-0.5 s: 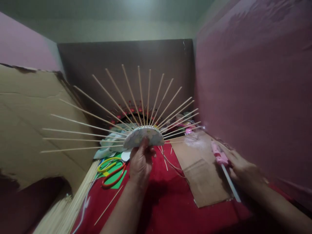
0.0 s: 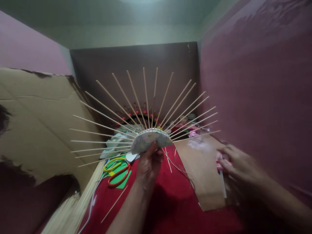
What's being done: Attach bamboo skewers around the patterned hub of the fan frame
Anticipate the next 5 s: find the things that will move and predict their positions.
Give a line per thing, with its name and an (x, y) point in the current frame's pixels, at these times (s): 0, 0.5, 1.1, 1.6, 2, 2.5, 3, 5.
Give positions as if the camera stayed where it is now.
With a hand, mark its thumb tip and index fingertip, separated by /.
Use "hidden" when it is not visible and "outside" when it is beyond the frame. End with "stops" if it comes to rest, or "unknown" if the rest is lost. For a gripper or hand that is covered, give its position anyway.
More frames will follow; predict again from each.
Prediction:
fan frame with patterned hub and bamboo spokes: (152, 140) (155, 146) (163, 150) (167, 153) (166, 154) (160, 151) (151, 152) hidden
pink hot glue gun: (222, 162) (237, 171) (237, 171) (237, 171) (237, 171) (237, 171) (237, 171) (179, 186)
left hand: (157, 142)/(153, 141) (166, 147)/(163, 143) (176, 152)/(174, 147) (178, 156)/(175, 149) (176, 155)/(178, 150) (171, 152)/(171, 144) (162, 147)/(164, 147) unknown
right hand: (219, 158)/(212, 151) (183, 150)/(183, 157) (188, 148)/(183, 152) (192, 151)/(188, 158) (197, 155)/(187, 159) (179, 159)/(172, 153) (158, 180)/(150, 160) (188, 193)/(178, 174)

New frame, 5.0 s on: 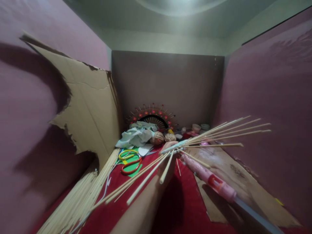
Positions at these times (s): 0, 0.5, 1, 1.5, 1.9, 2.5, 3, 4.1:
pink hot glue gun: (209, 177) (210, 176) (213, 177) (216, 176) (216, 176) (216, 176) (217, 176) (222, 175)
right hand: (207, 190)/(198, 172) (203, 176)/(189, 170) (206, 187)/(196, 170) (208, 192)/(200, 172) (215, 194)/(202, 179) (207, 187)/(202, 169) (214, 188)/(203, 171) (217, 181)/(204, 160)

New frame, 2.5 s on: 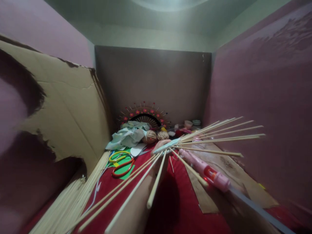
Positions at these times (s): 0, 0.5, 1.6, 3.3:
pink hot glue gun: (205, 170) (206, 170) (210, 169) (212, 167)
right hand: (196, 182)/(191, 165) (203, 183)/(192, 167) (205, 176)/(193, 156) (209, 175)/(200, 163)

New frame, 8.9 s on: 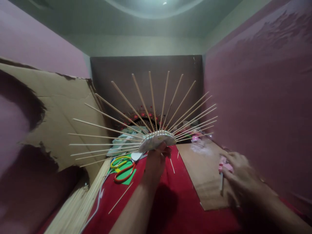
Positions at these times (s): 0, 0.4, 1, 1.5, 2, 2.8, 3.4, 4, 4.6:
fan frame with patterned hub and bamboo spokes: (157, 140) (165, 142) (181, 138) (182, 143) (188, 140) (192, 136) (187, 136) (182, 134) (180, 135)
pink hot glue gun: (226, 167) (235, 173) stops
left hand: (165, 143)/(165, 142) (172, 144)/(173, 146) (164, 144)/(163, 142) (165, 148)/(169, 145) (169, 152)/(174, 146) (176, 157)/(179, 150) (175, 151)/(174, 155) (171, 152)/(173, 152) (172, 152)/(171, 144)
right hand: (220, 166)/(217, 156) (172, 147)/(172, 148) (186, 135)/(186, 132) (185, 139)/(182, 136) (193, 134)/(191, 131) (200, 128)/(192, 127) (194, 129)/(186, 126) (189, 129)/(181, 125) (181, 135)/(178, 132)

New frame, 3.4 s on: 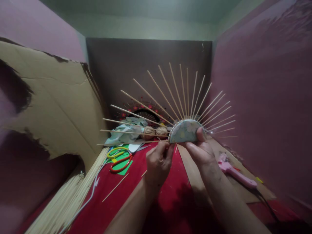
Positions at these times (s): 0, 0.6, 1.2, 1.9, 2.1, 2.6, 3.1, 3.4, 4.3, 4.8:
fan frame with patterned hub and bamboo spokes: (187, 131) (181, 129) (179, 130) (187, 130) (185, 135) (180, 141) stops
single bamboo skewer: (115, 188) (115, 188) (115, 188) (115, 188) (119, 184) (132, 189) (152, 135) (152, 137) (151, 141) (144, 150)
left hand: (172, 147)/(171, 151) (168, 147)/(170, 147) (169, 147)/(169, 139) (156, 160)/(158, 161) (123, 175)/(124, 179) (127, 188)/(128, 196) (158, 144)/(165, 142) (158, 146)/(165, 143) (159, 146)/(166, 144) (165, 147)/(171, 140)
right hand: (196, 124)/(187, 120) (189, 124)/(182, 119) (181, 130)/(178, 126) (188, 129)/(188, 127) (185, 135)/(185, 131) (179, 145)/(181, 139) (180, 146)/(181, 140) (180, 146)/(180, 140) (183, 144)/(182, 140) (182, 146)/(180, 140)

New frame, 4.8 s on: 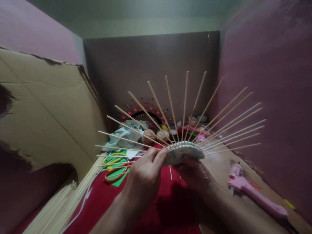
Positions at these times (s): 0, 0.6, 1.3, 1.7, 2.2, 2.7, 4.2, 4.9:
single bamboo skewer: (134, 165) (133, 168) (131, 175) (131, 176) (133, 174) (134, 174) (133, 177) (126, 179)
left hand: (161, 160)/(169, 151) (158, 161)/(167, 151) (157, 163)/(167, 154) (158, 163)/(167, 153) (162, 165)/(166, 158) (158, 161)/(166, 152) (160, 165)/(167, 159) (161, 169)/(164, 165)
right hand: (184, 157)/(181, 150) (183, 158)/(181, 150) (183, 158)/(180, 151) (182, 159)/(181, 151) (181, 160)/(178, 152) (182, 157)/(180, 151) (181, 162)/(177, 155) (178, 164)/(174, 155)

